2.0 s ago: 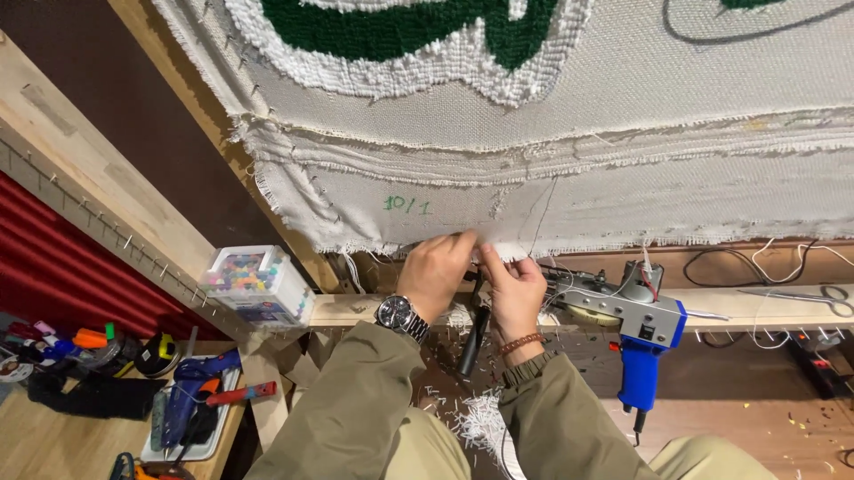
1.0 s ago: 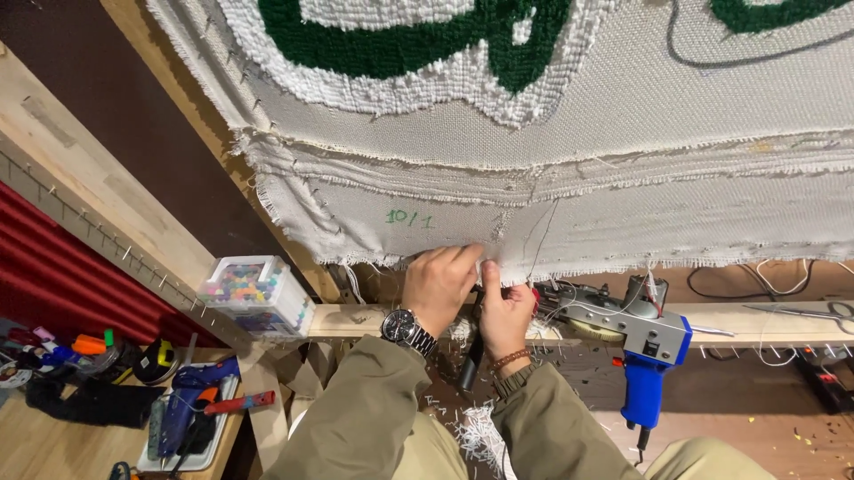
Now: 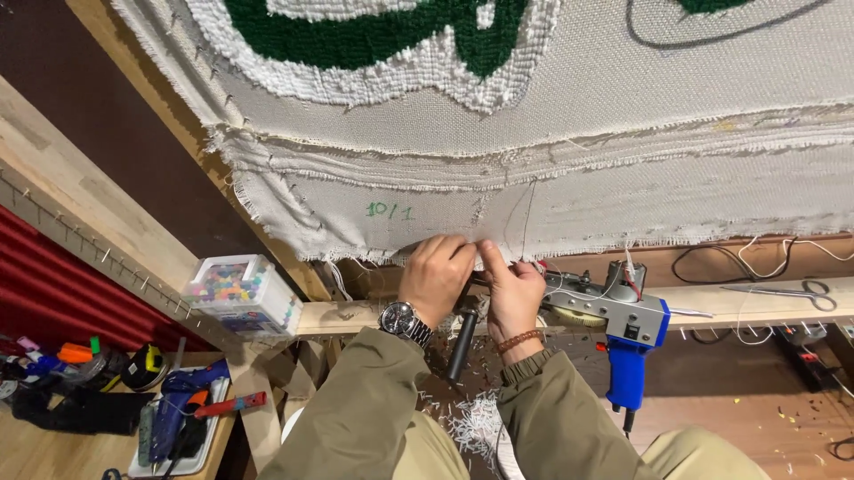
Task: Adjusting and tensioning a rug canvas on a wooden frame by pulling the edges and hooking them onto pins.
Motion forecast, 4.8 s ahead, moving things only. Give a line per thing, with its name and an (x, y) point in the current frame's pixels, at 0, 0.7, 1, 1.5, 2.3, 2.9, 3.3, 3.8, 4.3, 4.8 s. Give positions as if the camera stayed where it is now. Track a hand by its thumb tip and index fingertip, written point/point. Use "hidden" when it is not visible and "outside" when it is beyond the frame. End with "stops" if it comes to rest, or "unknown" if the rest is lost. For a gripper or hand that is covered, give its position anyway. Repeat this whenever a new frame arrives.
left hand: (473, 255)/(474, 251) (472, 255)/(470, 256) (475, 257)/(472, 256) (486, 257)/(494, 251) (491, 257)/(492, 249) (487, 253)/(493, 247) (488, 256)/(497, 245) (497, 260)/(502, 250) (503, 250)/(501, 252) (506, 249)/(504, 249)
right hand: (486, 245)/(497, 268) (489, 259)/(495, 287) (488, 251)/(494, 281) (527, 272)/(534, 279) (518, 244)/(530, 262) (511, 254)/(518, 282) (515, 255)/(518, 280) (511, 255)/(519, 272) (519, 254)/(522, 285) (526, 249)/(524, 276)

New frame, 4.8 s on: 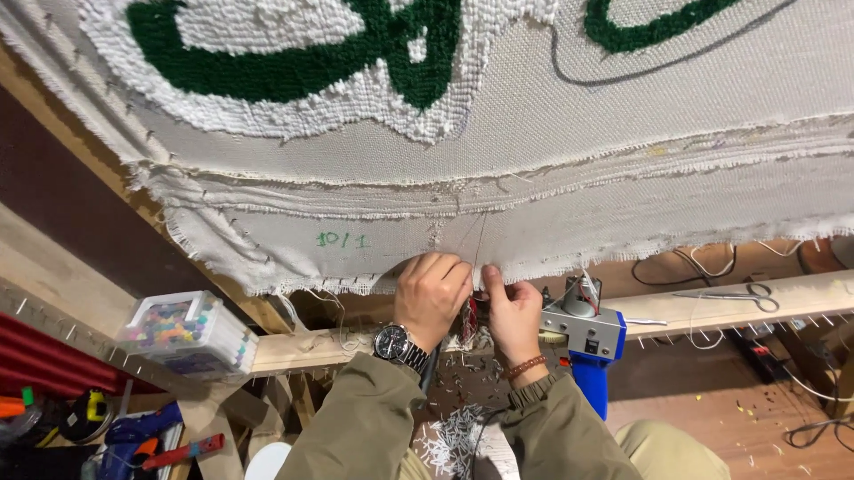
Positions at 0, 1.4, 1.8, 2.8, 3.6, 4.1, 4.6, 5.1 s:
left hand: (468, 272)/(467, 271) (427, 119)/(386, 6) unknown
right hand: (489, 270)/(489, 296) (475, 115)/(456, 43) unknown

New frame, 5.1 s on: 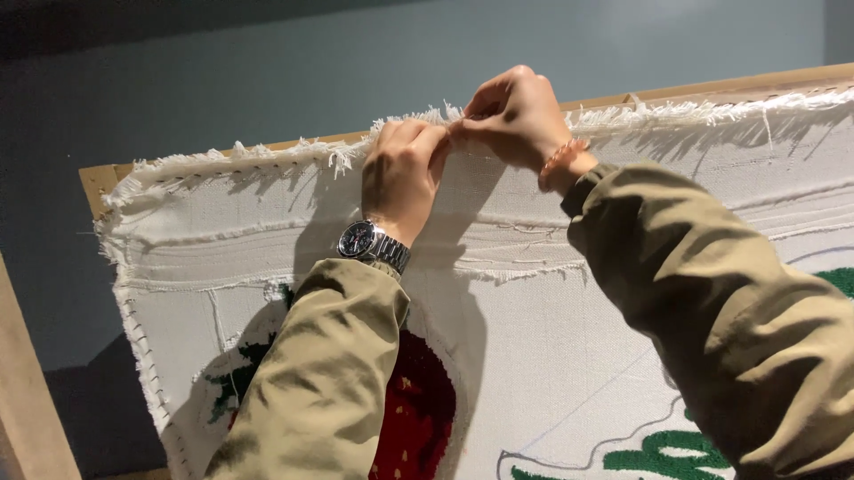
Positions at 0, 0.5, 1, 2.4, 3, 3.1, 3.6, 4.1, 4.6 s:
white tufted rug canvas: (504, 307) (504, 305) (506, 301) (530, 296) (528, 300) (528, 298) (562, 307) (569, 307) (547, 290)
left hand: (453, 139)/(445, 135) (462, 139)/(463, 138) (472, 137)/(470, 140) (500, 134)/(497, 133) (501, 134)/(502, 133) (505, 132)/(501, 135) (493, 140)/(508, 132) (494, 137)/(509, 131) (516, 150)/(514, 128)
right hand: (448, 129)/(462, 128) (473, 131)/(492, 141) (471, 128)/(492, 124) (502, 134)/(522, 134) (510, 141)/(525, 136) (506, 142)/(519, 135) (504, 137)/(523, 137) (516, 127)/(537, 128) (518, 128)/(543, 132)

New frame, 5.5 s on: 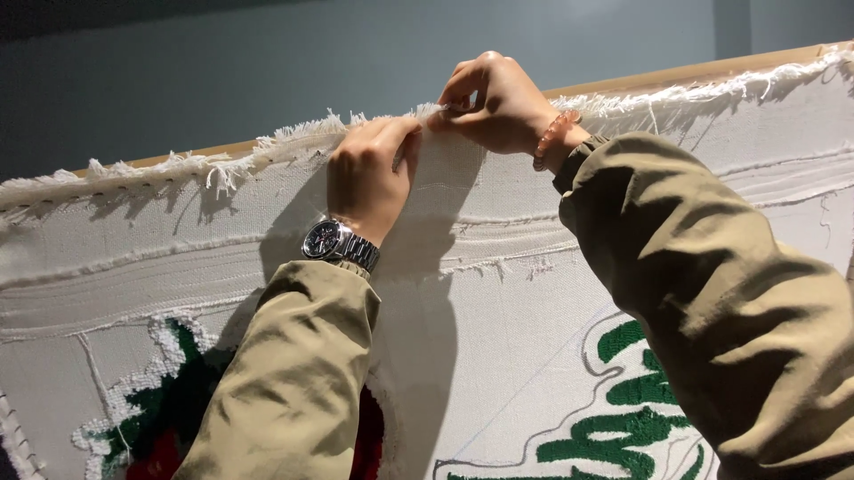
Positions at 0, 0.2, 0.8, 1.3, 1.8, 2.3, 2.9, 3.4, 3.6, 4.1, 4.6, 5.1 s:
white tufted rug canvas: (454, 293) (453, 296) (451, 300) (456, 300) (459, 297) (479, 295) (489, 295) (483, 295) (480, 295) (480, 291) stops
left hand: (415, 128)/(414, 136) (425, 133)/(421, 131) (424, 134)/(426, 131) (421, 131)/(425, 128) (422, 128)/(427, 127) (439, 135)/(441, 130) (447, 130)/(449, 129) (435, 131)/(447, 126) (439, 127)/(445, 128) (458, 143)/(462, 136) (457, 122)/(467, 132) (468, 124)/(485, 117)
right hand: (433, 121)/(448, 126) (427, 127)/(445, 127) (432, 131)/(459, 131) (430, 134)/(459, 133) (432, 136)/(462, 132) (444, 133)/(457, 127) (462, 137)/(487, 132) (456, 124)/(491, 131) (458, 124)/(489, 128) (478, 138)/(502, 133) (478, 116)/(482, 118) (495, 134)/(516, 126)

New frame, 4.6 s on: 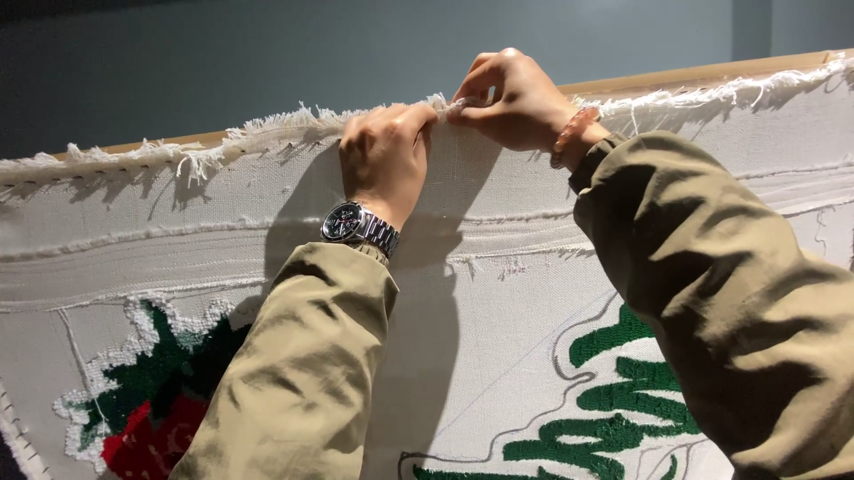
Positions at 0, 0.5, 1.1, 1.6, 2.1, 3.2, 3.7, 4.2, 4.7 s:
white tufted rug canvas: (443, 291) (448, 288) (454, 286) (462, 290) (467, 288) (478, 284) (490, 288) (497, 289) (498, 289)
left hand: (423, 120)/(433, 130) (437, 121)/(455, 115) (452, 120)/(454, 122) (470, 121)/(477, 121) (476, 121)/(477, 125) (481, 120)/(491, 121) (513, 111)/(515, 110) (509, 115)/(510, 117) (523, 112)/(529, 115)
right hand: (447, 114)/(452, 116) (463, 133)/(487, 125) (469, 114)/(472, 119) (487, 130)/(508, 128) (495, 111)/(508, 122) (497, 109)/(517, 114) (517, 122)/(536, 128) (526, 110)/(537, 119) (537, 118)/(548, 122)

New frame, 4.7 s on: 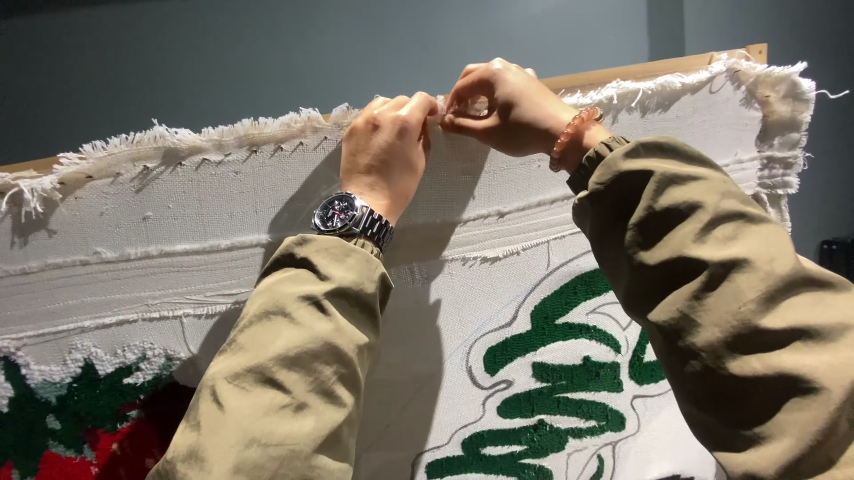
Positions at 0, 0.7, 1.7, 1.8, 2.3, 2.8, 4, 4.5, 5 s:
white tufted rug canvas: (414, 293) (412, 289) (378, 269) (385, 267) (429, 259) (449, 263) (467, 262) (474, 262) (476, 257)
left hand: (424, 115)/(430, 118) (440, 115)/(428, 132) (441, 98)/(447, 114) (431, 107)/(441, 124) (466, 99)/(463, 107) (466, 106)/(484, 100) (491, 100)/(517, 72) (509, 100)/(522, 73) (512, 98)/(530, 78)
right hand: (437, 121)/(451, 124) (453, 92)/(481, 118) (452, 96)/(475, 111) (457, 100)/(475, 112) (485, 103)/(488, 104) (493, 90)/(517, 101) (533, 92)/(556, 103) (533, 93)/(542, 102) (528, 82)/(548, 98)

